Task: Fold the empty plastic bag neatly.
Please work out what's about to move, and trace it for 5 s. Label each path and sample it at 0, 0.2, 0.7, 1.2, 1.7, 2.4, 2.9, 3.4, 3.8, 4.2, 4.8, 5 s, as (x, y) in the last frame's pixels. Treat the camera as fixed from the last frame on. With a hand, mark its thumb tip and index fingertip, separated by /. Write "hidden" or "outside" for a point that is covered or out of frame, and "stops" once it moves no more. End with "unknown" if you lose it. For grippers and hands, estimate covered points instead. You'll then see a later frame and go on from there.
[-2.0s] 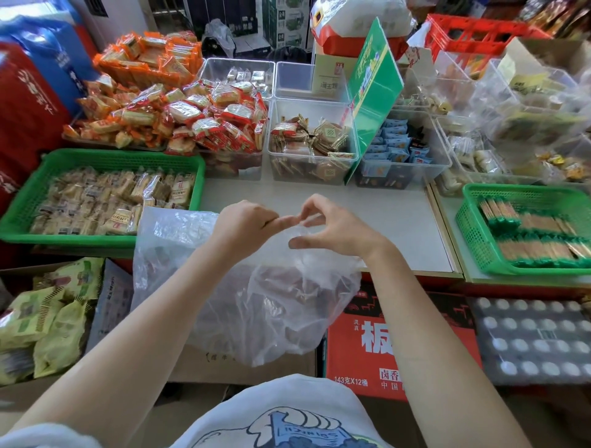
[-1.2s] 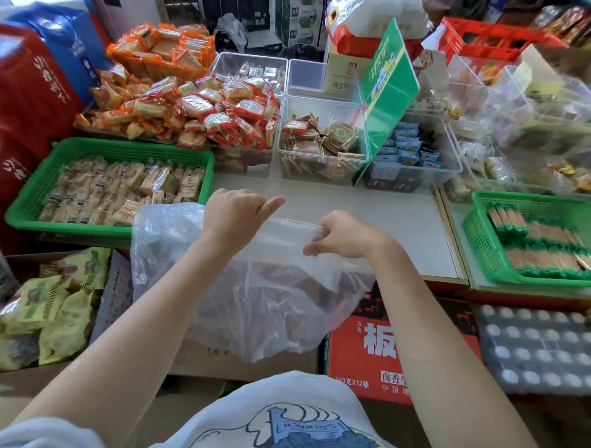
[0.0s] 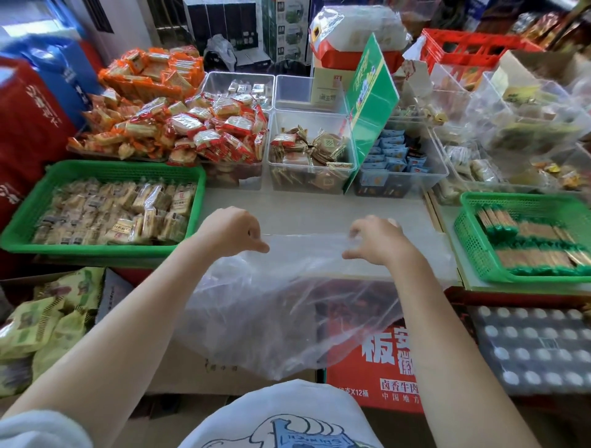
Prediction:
clear plastic bag: (291, 300) (286, 298) (295, 292) (303, 286) (278, 273) (277, 239) (292, 227) (310, 211) (298, 230) (230, 227) (265, 249) (283, 267)
left hand: (272, 247)/(255, 243) (300, 240)/(282, 237) (253, 226)/(242, 235) (299, 215)/(294, 211) (289, 137)/(283, 138) (274, 127)/(271, 129) (229, 111)/(232, 116) (205, 116)/(193, 112) (245, 91)/(234, 82) (212, 31)/(219, 46) (307, 101)/(295, 117) (293, 172)/(284, 163)
right hand: (341, 250)/(349, 236) (288, 253)/(292, 236) (332, 244)/(340, 248) (314, 195)/(346, 166) (299, 142)/(302, 140) (318, 51)/(312, 61) outside (335, 100)/(355, 115) (240, 115)/(259, 115) (248, 50)/(235, 76) (307, 86)/(301, 109) (335, 137)/(320, 160)

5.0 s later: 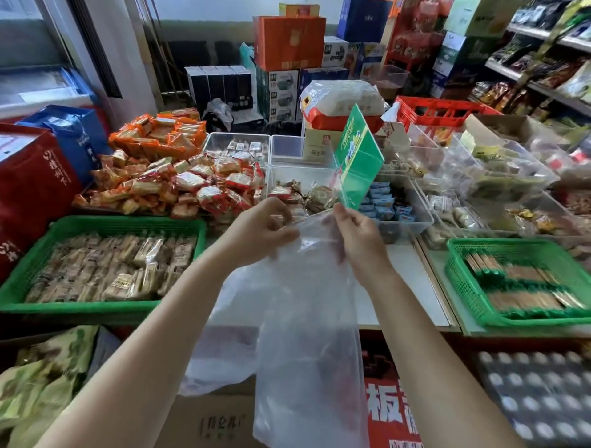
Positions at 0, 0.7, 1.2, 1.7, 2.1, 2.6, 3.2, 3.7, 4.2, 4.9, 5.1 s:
clear plastic bag: (291, 323) (317, 334) (342, 332) (284, 377) (275, 389) (272, 390) (285, 383) (274, 383) (277, 382) (274, 379) (274, 373)
left hand: (299, 232)/(290, 225) (336, 285)/(327, 284) (323, 285)/(316, 293) (282, 328)/(277, 338) (257, 336)/(248, 342) (294, 329)/(289, 328) (271, 302)/(262, 317) (260, 299)/(254, 299) (300, 328)/(287, 315) (296, 317)/(295, 306) (305, 313)/(308, 300)
right hand: (335, 202)/(323, 222) (366, 241)/(348, 248) (458, 247)/(441, 247) (375, 284)/(365, 295) (363, 292)/(369, 285) (287, 289)/(294, 320) (297, 287)/(306, 316) (316, 279)/(321, 314) (313, 274)/(314, 313) (308, 275)/(319, 304) (308, 273)/(308, 299)

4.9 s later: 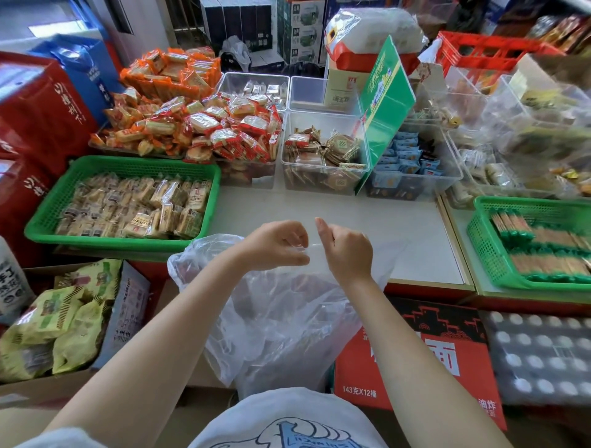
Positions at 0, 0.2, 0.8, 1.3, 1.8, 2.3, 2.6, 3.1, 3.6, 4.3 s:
clear plastic bag: (282, 314) (281, 308) (287, 309) (286, 305) (286, 298) (297, 303) (308, 299) stops
left hand: (306, 259)/(305, 248) (315, 256)/(319, 243) (312, 247)/(302, 243) (301, 242)/(294, 233) (313, 264)/(304, 260) (311, 254)/(294, 250) (274, 252)/(272, 251) (291, 236)/(286, 225) (289, 225)/(290, 236) (272, 217)/(270, 232)
right hand: (321, 218)/(330, 248) (320, 215)/(320, 243) (331, 213)/(334, 248) (332, 207)/(338, 243) (326, 206)/(334, 238) (309, 211)/(314, 237) (338, 213)/(352, 243) (320, 209)/(328, 241) (322, 202)/(331, 241) (317, 211)/(319, 235)

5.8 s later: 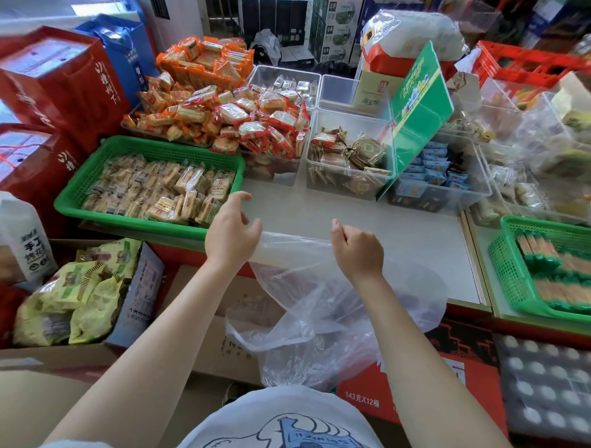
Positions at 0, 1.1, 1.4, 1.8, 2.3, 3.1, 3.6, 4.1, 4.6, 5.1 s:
clear plastic bag: (323, 309) (316, 241) (299, 237) (283, 269) (273, 286) (281, 258) (281, 252) (287, 264) (283, 267) (278, 260)
left hand: (260, 217)/(251, 200) (317, 174)/(309, 175) (297, 166)/(297, 151) (283, 186)/(308, 168) (285, 187)/(280, 194) (300, 89)/(293, 98) (220, 110)/(217, 134) (292, 124)/(295, 135) (267, 126)/(268, 140) (235, 135)/(238, 141)
right hand: (338, 223)/(346, 251) (438, 114)/(433, 119) (386, 151)/(359, 177) (313, 152)/(299, 170) (282, 199)/(279, 201) (277, 109)/(290, 132) (342, 174)/(340, 169) (313, 155)/(320, 171) (321, 185)/(323, 180) (328, 212)/(339, 203)

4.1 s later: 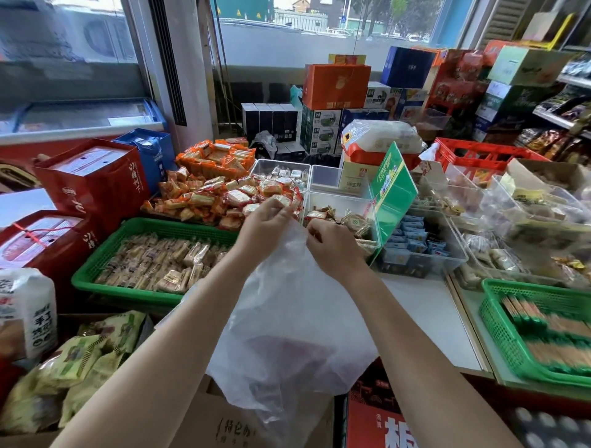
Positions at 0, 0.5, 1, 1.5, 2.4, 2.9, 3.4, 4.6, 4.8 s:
clear plastic bag: (286, 323) (283, 326) (278, 321) (299, 324) (318, 314) (291, 308) (286, 348) (290, 339) (321, 354)
left hand: (288, 209)/(291, 217) (269, 210)/(270, 221) (243, 218)/(246, 221) (312, 194)/(303, 206) (322, 215)/(319, 214) (261, 219)/(262, 224) (243, 278)/(245, 282) (260, 269)/(244, 283) (269, 285)/(265, 297)
right hand: (305, 231)/(311, 243) (312, 254)/(314, 250) (319, 275)/(329, 268) (336, 231)/(339, 223) (304, 196)/(326, 207) (334, 229)/(341, 223) (321, 288)/(322, 282) (312, 309)/(330, 317) (328, 292)/(355, 306)

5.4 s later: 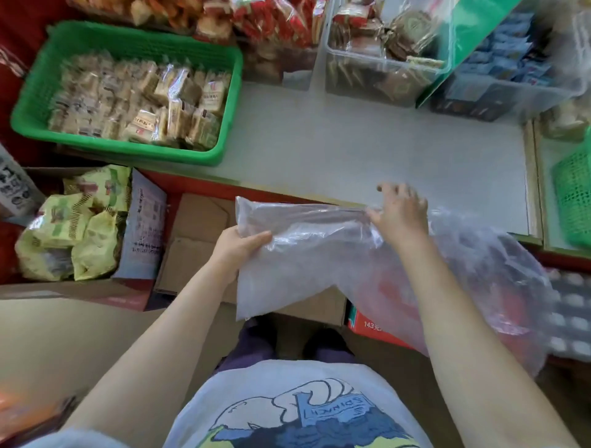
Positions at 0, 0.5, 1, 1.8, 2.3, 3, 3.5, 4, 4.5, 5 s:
clear plastic bag: (379, 268) (352, 255) (341, 250) (347, 251) (353, 236) (325, 251) (331, 237) (314, 230) (327, 264) (288, 272)
left hand: (274, 234)/(268, 235) (254, 269)/(241, 272) (252, 250)/(260, 253) (270, 260)/(270, 257) (263, 257)/(268, 258) (247, 252)/(272, 282) (300, 239)/(303, 245) (294, 210)/(300, 215) (316, 240)/(328, 227) (309, 227)/(287, 231)
right hand: (368, 209)/(381, 196) (301, 271)/(312, 238) (292, 274)/(272, 303) (326, 244)/(299, 249) (341, 231)/(334, 253) (283, 253)/(285, 257) (306, 265)/(324, 249) (361, 245)/(358, 234) (334, 257)/(338, 258) (395, 240)/(395, 224)

